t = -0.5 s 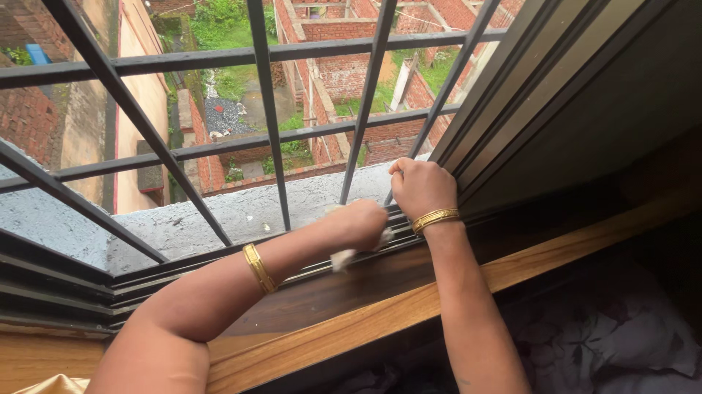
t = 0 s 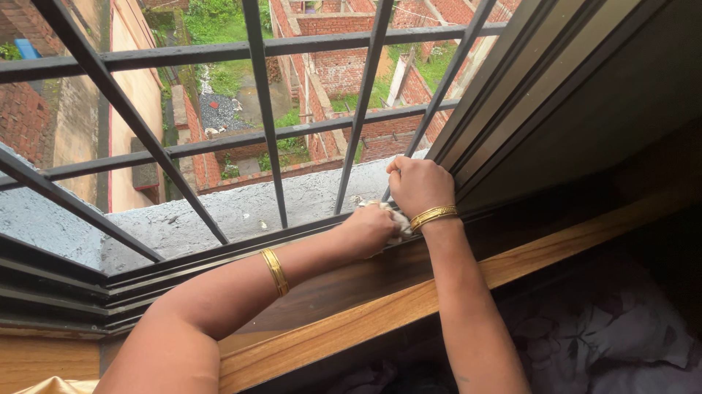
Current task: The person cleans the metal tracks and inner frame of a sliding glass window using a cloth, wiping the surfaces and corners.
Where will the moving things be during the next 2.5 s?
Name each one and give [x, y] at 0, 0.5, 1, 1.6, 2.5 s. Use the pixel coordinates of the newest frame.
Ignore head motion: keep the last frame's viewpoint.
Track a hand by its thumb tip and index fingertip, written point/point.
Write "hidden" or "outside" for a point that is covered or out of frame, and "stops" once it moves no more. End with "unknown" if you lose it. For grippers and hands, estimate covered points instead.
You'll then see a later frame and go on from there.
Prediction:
white cleaning cloth: [391, 218] [380, 196] [378, 218] [267, 250] [280, 258]
left hand: [390, 242]/[389, 237] [388, 230]/[389, 228] [371, 244]/[378, 241] [263, 275]/[265, 274] [279, 299]/[295, 257]
right hand: [393, 171]/[390, 172] [393, 175]/[389, 174] [394, 176]/[390, 177] [389, 185]/[385, 189] [293, 273]/[273, 227]

